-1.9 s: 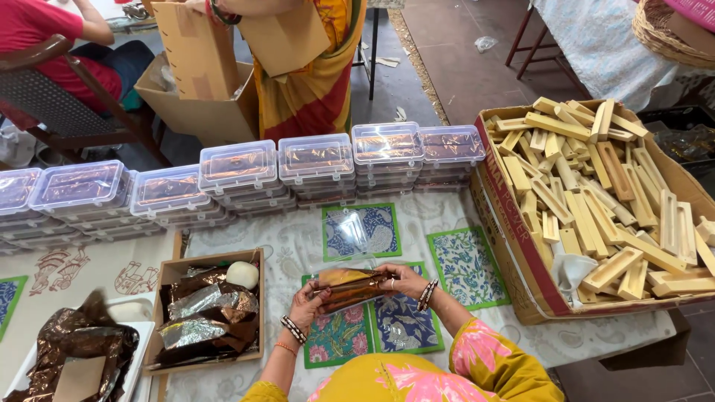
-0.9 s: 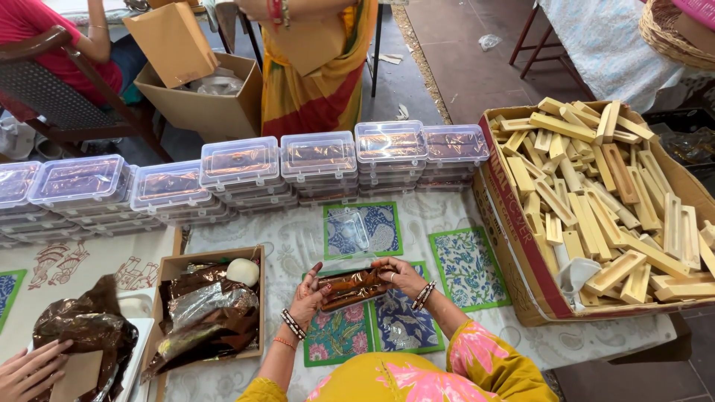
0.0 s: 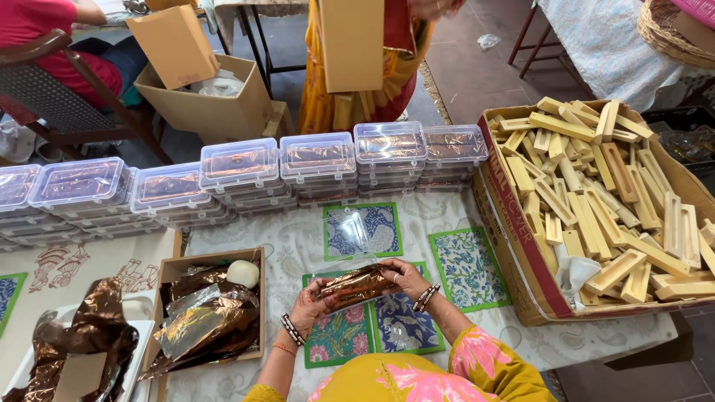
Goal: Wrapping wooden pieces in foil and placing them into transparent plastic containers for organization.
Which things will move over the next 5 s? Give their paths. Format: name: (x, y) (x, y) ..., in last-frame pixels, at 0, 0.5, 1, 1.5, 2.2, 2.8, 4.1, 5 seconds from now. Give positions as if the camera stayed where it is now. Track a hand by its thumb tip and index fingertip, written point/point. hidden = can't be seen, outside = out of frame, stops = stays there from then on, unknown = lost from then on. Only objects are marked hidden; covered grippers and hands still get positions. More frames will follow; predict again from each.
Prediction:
left hand: (335, 297)/(334, 285) (327, 287)/(328, 282) (332, 289)/(327, 281) (328, 296)/(326, 286) (315, 279)/(307, 267) (284, 256)/(309, 261) (330, 300)/(318, 279) (328, 304)/(313, 277)
right hand: (383, 272)/(377, 266) (377, 284)/(371, 271) (377, 277)/(372, 266) (367, 272)/(367, 266) (367, 275)/(366, 270) (393, 253)/(389, 247) (378, 283)/(382, 273) (377, 286)/(379, 274)

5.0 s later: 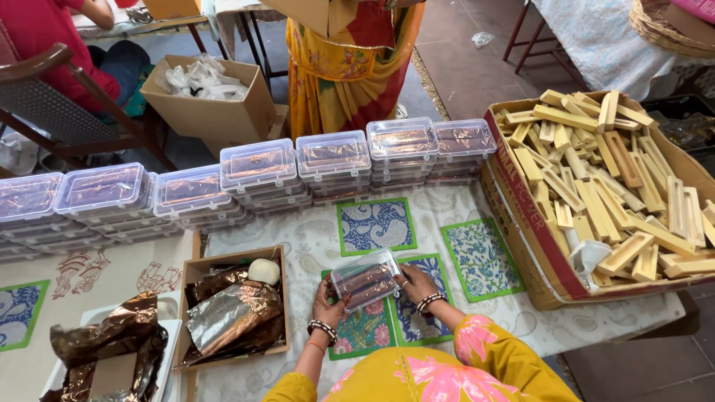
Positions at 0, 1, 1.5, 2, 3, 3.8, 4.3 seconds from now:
clear plastic container: (366, 280) (350, 245) (342, 286) (354, 306) (319, 261) (159, 193) (178, 183)
copper foil-wrapped wooden pieces: (366, 284) (351, 249) (341, 290) (354, 308) (319, 265) (159, 196) (179, 187)
left hand: (349, 297)/(332, 272) (321, 249)/(309, 227) (335, 308)/(312, 267) (350, 335)/(338, 297) (302, 278)/(293, 272) (138, 213)/(138, 215) (151, 200)/(151, 203)
right hand: (397, 277)/(397, 265) (397, 238)/(395, 227) (388, 283)/(389, 268) (399, 305)/(400, 293) (384, 277)/(381, 268) (387, 298)/(385, 291) (386, 296)/(385, 292)

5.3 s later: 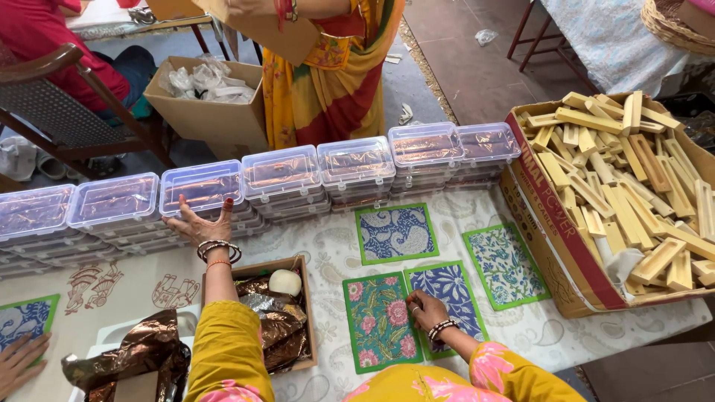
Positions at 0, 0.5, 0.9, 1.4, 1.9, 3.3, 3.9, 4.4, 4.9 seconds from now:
white cloth: (621, 266) (621, 266) (621, 266) (621, 266) (621, 266) (621, 266) (604, 243) (608, 242) (612, 252)
left hand: (234, 200)/(175, 195) (230, 191)/(183, 224) (229, 196)/(184, 221) (386, 320)/(380, 293) (382, 336)/(381, 305) (385, 331)/(381, 302) stops
right hand: (411, 305)/(409, 302) (411, 304)/(409, 302) (411, 304)/(409, 301) (403, 285)/(392, 279) (510, 360)/(466, 287) (443, 286)/(445, 278) (596, 243)/(601, 246) (600, 244)/(602, 250) (617, 221)/(632, 217)

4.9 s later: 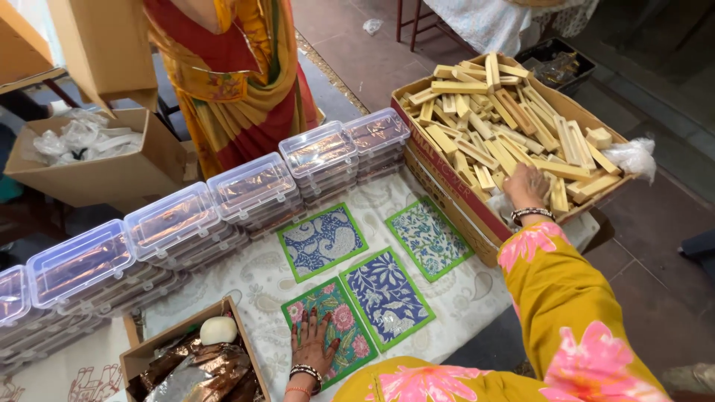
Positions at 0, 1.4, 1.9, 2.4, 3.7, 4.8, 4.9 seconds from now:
grooved wooden piece: hidden (320, 331) (306, 347) stops
white cloth: (499, 202) (499, 202) (510, 204) (509, 204) (347, 311) (308, 281) (294, 298)
left hand: (336, 340)/(326, 313) (330, 335)/(306, 301) (328, 332)/(312, 302) (327, 331)/(321, 306) (318, 311)/(316, 298) (327, 324)/(317, 311) (325, 326)/(316, 314)
right hand: (508, 176)/(519, 170) (366, 290)/(356, 280) (511, 207)/(518, 206) (516, 205)/(519, 203) (368, 297)/(365, 290) (331, 298)/(328, 293) (325, 314)/(321, 310)

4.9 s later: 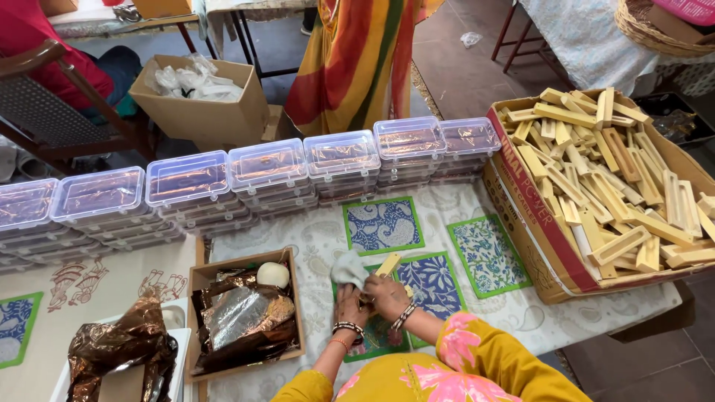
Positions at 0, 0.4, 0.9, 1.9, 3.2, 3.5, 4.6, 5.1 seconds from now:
grooved wooden piece: (382, 271) (377, 283) (380, 283) (385, 280) (367, 287) (382, 288) (389, 265) (386, 282)
white cloth: (350, 269) (378, 248) (368, 257) (369, 270) (375, 255) (382, 237) (356, 269) (413, 220)
left hand: (368, 304)/(363, 291) (372, 302)/(364, 285) (374, 299)/(366, 287) (373, 284)/(380, 294) (364, 284)/(372, 275) (377, 287)/(385, 278) (366, 269)/(377, 265) (375, 280)/(387, 282)
right hand: (373, 292)/(370, 288) (394, 266)/(392, 262) (393, 268)/(388, 264) (396, 279)/(388, 264) (395, 275)/(394, 273) (392, 250)/(386, 249) (371, 276)/(364, 261) (426, 227)/(420, 232)

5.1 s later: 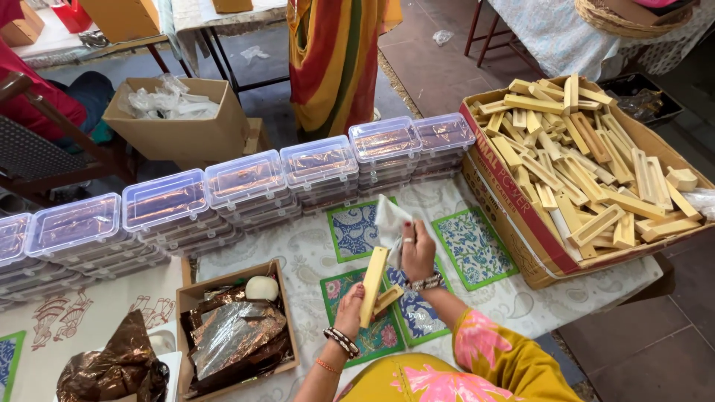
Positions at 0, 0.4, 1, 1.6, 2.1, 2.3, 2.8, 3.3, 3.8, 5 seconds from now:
grooved wooden piece: (373, 285) (375, 282) (364, 291) (380, 287) (373, 272) (380, 290) (350, 275) (337, 270) (348, 266) (370, 283)
white cloth: (392, 221) (340, 279) (373, 252) (379, 246) (342, 286) (370, 251) (381, 293) (360, 299) (354, 304) (386, 241)
left hand: (362, 284)/(374, 285) (363, 285)/(364, 277) (358, 284)/(369, 282) (374, 286)/(383, 296) (363, 287)/(371, 284) (372, 290)/(384, 292) (363, 289)/(361, 282) (351, 283)/(353, 278) (340, 283)/(352, 279) (357, 282)/(369, 276)
right hand: (405, 226)/(401, 231) (362, 272)/(360, 272) (390, 258)/(389, 251) (394, 230)/(390, 237) (360, 282)/(351, 278) (382, 243)/(375, 250) (390, 261)/(384, 269) (364, 292)/(356, 270) (360, 300)/(356, 282) (391, 243)/(385, 228)

